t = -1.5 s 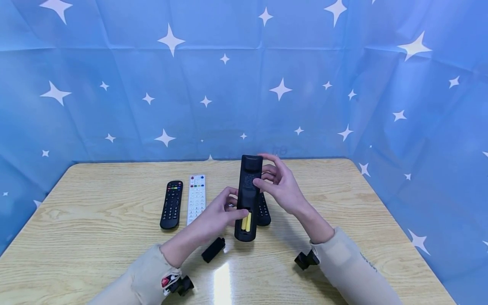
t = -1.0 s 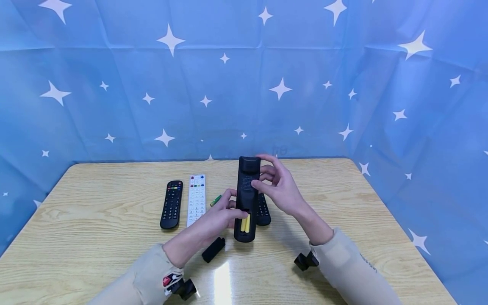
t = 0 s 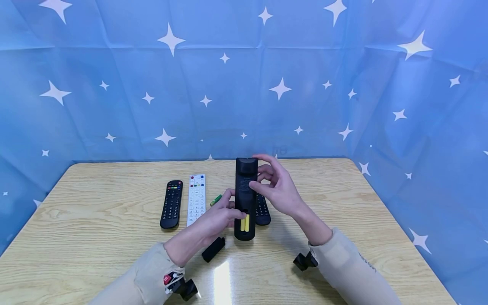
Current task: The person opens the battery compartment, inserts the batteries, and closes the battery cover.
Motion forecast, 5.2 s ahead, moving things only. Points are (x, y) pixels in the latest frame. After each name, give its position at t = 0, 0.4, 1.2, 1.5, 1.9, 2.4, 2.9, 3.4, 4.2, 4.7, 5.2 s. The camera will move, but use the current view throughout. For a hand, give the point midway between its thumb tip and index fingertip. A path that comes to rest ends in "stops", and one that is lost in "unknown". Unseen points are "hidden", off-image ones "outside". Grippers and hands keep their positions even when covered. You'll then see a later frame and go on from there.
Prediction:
long black remote control: (246, 198) (245, 199) (248, 198) (250, 197) stops
rectangular black battery cover: (213, 249) (213, 249) (213, 249) (213, 249) (213, 249) (213, 249) (216, 248) (216, 250) (219, 250) (228, 241) (238, 228)
left hand: (251, 205) (251, 206) (252, 203) (251, 206) (242, 218) (232, 242) (228, 248) (228, 248) (232, 245) (241, 237) (248, 222)
right hand: (257, 169) (256, 171) (260, 168) (262, 167) (267, 166) stops

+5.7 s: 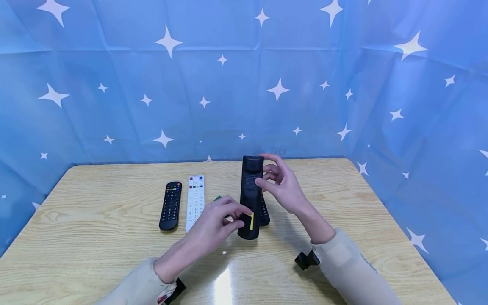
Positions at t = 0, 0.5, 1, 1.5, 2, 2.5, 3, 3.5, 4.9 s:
left hand: (253, 219) (253, 216) (254, 215) (254, 213) (247, 205) (249, 206) (248, 206) (249, 208) (254, 207)

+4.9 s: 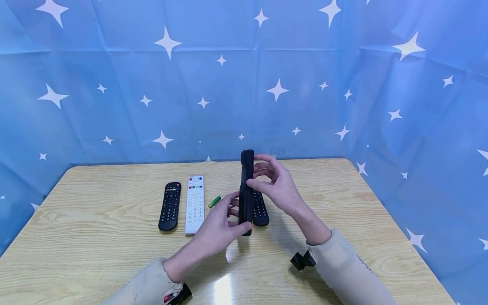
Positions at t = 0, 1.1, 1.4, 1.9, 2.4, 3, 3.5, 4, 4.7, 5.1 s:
long black remote control: (246, 192) (252, 190) (259, 189) (269, 193) (275, 200) (280, 203) stops
left hand: (253, 207) (253, 206) (252, 209) (251, 211) (250, 214) (249, 217) (249, 224) (251, 227) (253, 232) (253, 235)
right hand: (257, 169) (257, 171) (263, 169) (269, 173) (273, 181) (276, 185) (278, 188) (277, 187) (259, 187) (254, 192)

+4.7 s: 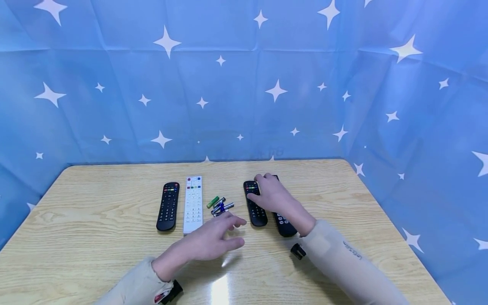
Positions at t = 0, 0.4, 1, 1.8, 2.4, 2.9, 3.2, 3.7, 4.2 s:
short rounded black remote control: (255, 204) (255, 203) (253, 202) (249, 198) (244, 197) (242, 196) stops
left hand: (251, 232) (252, 235) (251, 234) (248, 226) (250, 215) (249, 213) (247, 213) (244, 212) (243, 211)
right hand: (258, 188) (252, 192) (252, 187) (250, 179) (246, 178) (245, 177) (246, 176) stops

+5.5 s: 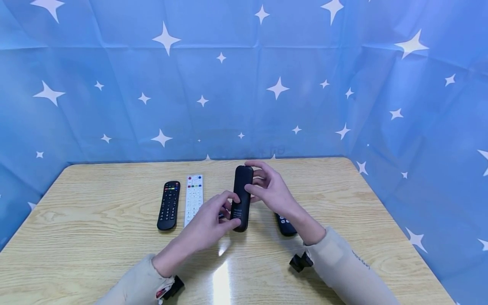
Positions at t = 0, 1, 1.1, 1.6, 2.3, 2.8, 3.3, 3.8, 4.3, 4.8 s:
ribbed black battery cover: (238, 215) (237, 216) (237, 216) (238, 215) (239, 215) (239, 215) (239, 216) (233, 218) (223, 233) (221, 247)
left hand: (246, 213) (244, 216) (243, 215) (243, 213) (246, 212) (246, 213) (247, 212) (240, 215) (233, 229) (231, 242)

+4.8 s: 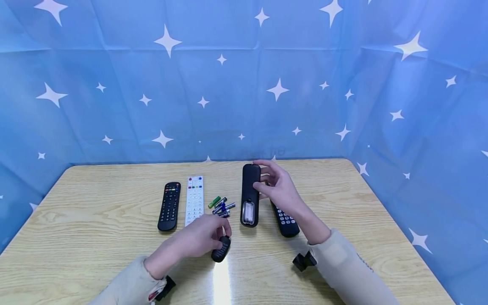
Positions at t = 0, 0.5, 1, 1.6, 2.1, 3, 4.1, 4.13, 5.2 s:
black and silver battery: (224, 215) (224, 215) (224, 216) (224, 216) (224, 225) (230, 221) (239, 217) (239, 217) (240, 211)
left hand: (231, 243) (228, 244) (230, 225) (231, 222) (230, 227) (237, 224) (245, 222) (245, 222) (247, 219)

